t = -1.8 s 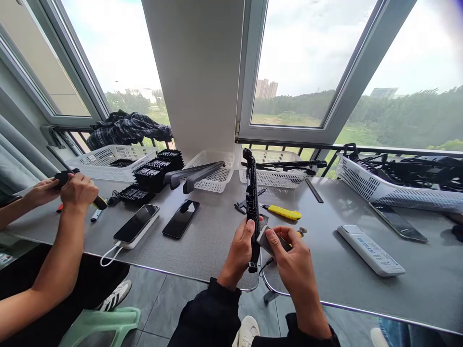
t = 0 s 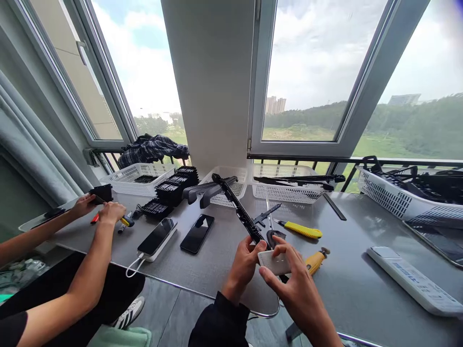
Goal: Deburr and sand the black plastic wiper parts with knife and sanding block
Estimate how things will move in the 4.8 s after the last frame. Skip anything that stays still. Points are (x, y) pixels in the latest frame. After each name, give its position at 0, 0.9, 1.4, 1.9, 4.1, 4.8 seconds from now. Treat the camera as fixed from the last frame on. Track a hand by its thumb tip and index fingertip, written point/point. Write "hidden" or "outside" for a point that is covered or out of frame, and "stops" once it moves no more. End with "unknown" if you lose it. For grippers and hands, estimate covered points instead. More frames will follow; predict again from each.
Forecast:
long black plastic wiper part: (242, 212) (223, 220) (227, 210) (255, 218) (252, 215) (252, 212)
gray and white sanding block: (273, 261) (299, 256) (283, 256) (260, 256) hidden (277, 246)
left hand: (266, 239)/(266, 242) (283, 248)/(277, 260) (269, 237)/(268, 251) (253, 230)/(266, 246) (252, 228)/(263, 248) (257, 229)/(263, 246)
right hand: (261, 266)/(269, 261) (287, 255)/(302, 238) (276, 261)/(282, 241) (251, 263)/(257, 242) unknown

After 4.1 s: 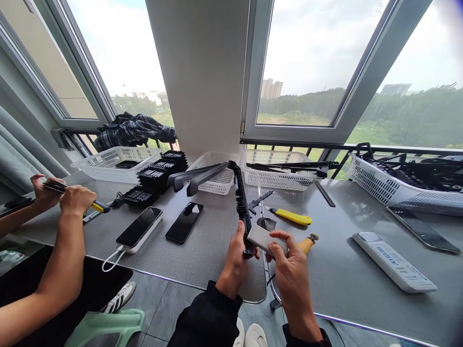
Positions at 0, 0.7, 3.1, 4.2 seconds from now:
long black plastic wiper part: (242, 204) (242, 201) (274, 199) (268, 193)
gray and white sanding block: hidden (267, 236) (283, 247) (280, 234)
left hand: (241, 218)/(253, 238) (247, 219)/(253, 236) (263, 230)/(275, 236) (260, 227)/(267, 239)

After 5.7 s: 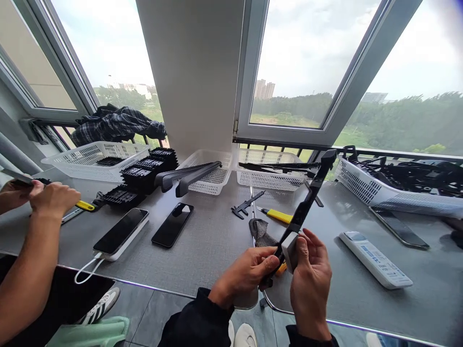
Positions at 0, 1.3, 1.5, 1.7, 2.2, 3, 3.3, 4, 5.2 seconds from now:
long black plastic wiper part: (301, 214) (277, 218) (295, 212) (297, 214) (289, 207) (313, 219) (323, 219) (270, 242) (277, 259)
gray and white sanding block: (293, 253) (289, 255) (290, 254) (296, 253) (296, 254) (305, 261) (309, 266) (278, 262) (280, 262)
left hand: (284, 259)/(287, 271) (270, 270)/(271, 249) (282, 275)/(280, 257) (280, 272)/(282, 256) (282, 264)/(281, 248) (293, 269)/(301, 252) (298, 275)/(310, 255) (266, 248)/(279, 259) (281, 287)/(283, 244)
right hand: (300, 237)/(299, 232) (290, 239)/(288, 238) (294, 239)/(292, 241) (295, 238)/(294, 241) (302, 238)/(298, 242) (311, 243)/(311, 235) (319, 248)/(316, 235) (277, 243)/(286, 229) (278, 243)/(289, 224)

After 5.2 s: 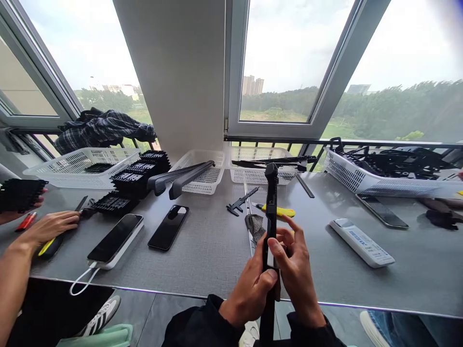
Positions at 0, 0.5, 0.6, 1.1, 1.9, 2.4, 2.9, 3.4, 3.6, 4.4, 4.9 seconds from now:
long black plastic wiper part: (271, 251) (261, 247) (259, 249) (273, 249) (275, 259) (273, 263) (279, 257) (276, 267) (270, 270) (277, 284) (279, 285)
gray and white sanding block: (274, 254) (272, 253) (271, 256) (281, 252) (289, 251) (286, 251) (286, 252) (279, 251) (278, 256) (289, 261) (288, 260)
left hand: (276, 277)/(276, 236) (255, 243)/(268, 238) (256, 243)/(269, 238) (290, 273)/(285, 244) (281, 269)/(281, 240) (275, 253)/(284, 249) (281, 272)/(287, 253) (281, 282)/(284, 247) (280, 282)/(284, 256) (280, 259)/(294, 263) (282, 261)/(296, 266)
right hand: (271, 236)/(281, 217) (260, 241)/(267, 220) (260, 240)/(267, 221) (277, 236)/(281, 218) (283, 234)/(286, 221) (281, 233)/(283, 223) (285, 234)/(289, 223) (286, 232)/(281, 222) (277, 234)/(273, 223) (292, 235)/(291, 225) (292, 238)/(291, 222)

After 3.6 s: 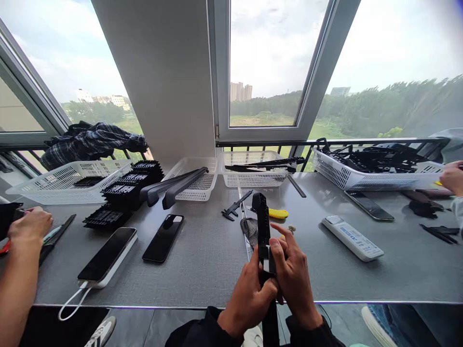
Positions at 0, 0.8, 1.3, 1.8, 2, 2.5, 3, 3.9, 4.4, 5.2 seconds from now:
long black plastic wiper part: (267, 275) (275, 288) (277, 289) (273, 293) (266, 291) (267, 299) (270, 306) (275, 318) (269, 311) (268, 313)
gray and white sanding block: (273, 260) (285, 264) (284, 264) (287, 262) (274, 270) (274, 264) (272, 265) (288, 260) (273, 263) (284, 260)
left hand: (277, 286)/(280, 259) (275, 262)/(290, 266) (277, 265)/(292, 269) (278, 265)/(288, 259) (269, 257)/(282, 257) (268, 258)/(280, 258) (270, 256)/(277, 250) (278, 265)/(288, 264) (265, 254)/(276, 253) (275, 265)/(285, 265)
right hand: (271, 238)/(267, 227) (285, 238)/(285, 227) (285, 241)/(284, 224) (289, 240)/(291, 222) (278, 243)/(278, 223) (280, 237)/(270, 247) (278, 236)/(267, 241) (292, 236)/(281, 240) (276, 240)/(267, 240) (285, 238)/(280, 237)

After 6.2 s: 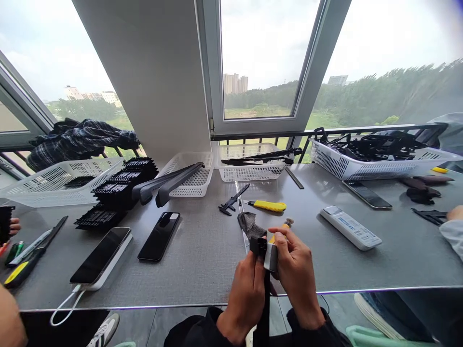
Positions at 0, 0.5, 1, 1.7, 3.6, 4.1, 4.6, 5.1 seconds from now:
long black plastic wiper part: (265, 308) (263, 295) (263, 269) (283, 301) hidden hidden (270, 305) (264, 310)
gray and white sanding block: (271, 257) (273, 252) (272, 258) (291, 261) (267, 251) (251, 271) (256, 256) (271, 245)
left hand: (266, 250)/(274, 252) (266, 252)/(264, 236) (263, 249)/(274, 252) (286, 263)/(295, 270) unknown
right hand: (277, 229)/(268, 231) (275, 227)/(265, 229) (273, 231)/(265, 232) (305, 235)/(293, 233) (247, 249)/(251, 233) (232, 270)/(231, 252) (247, 252)/(259, 221) (266, 242)/(277, 217)

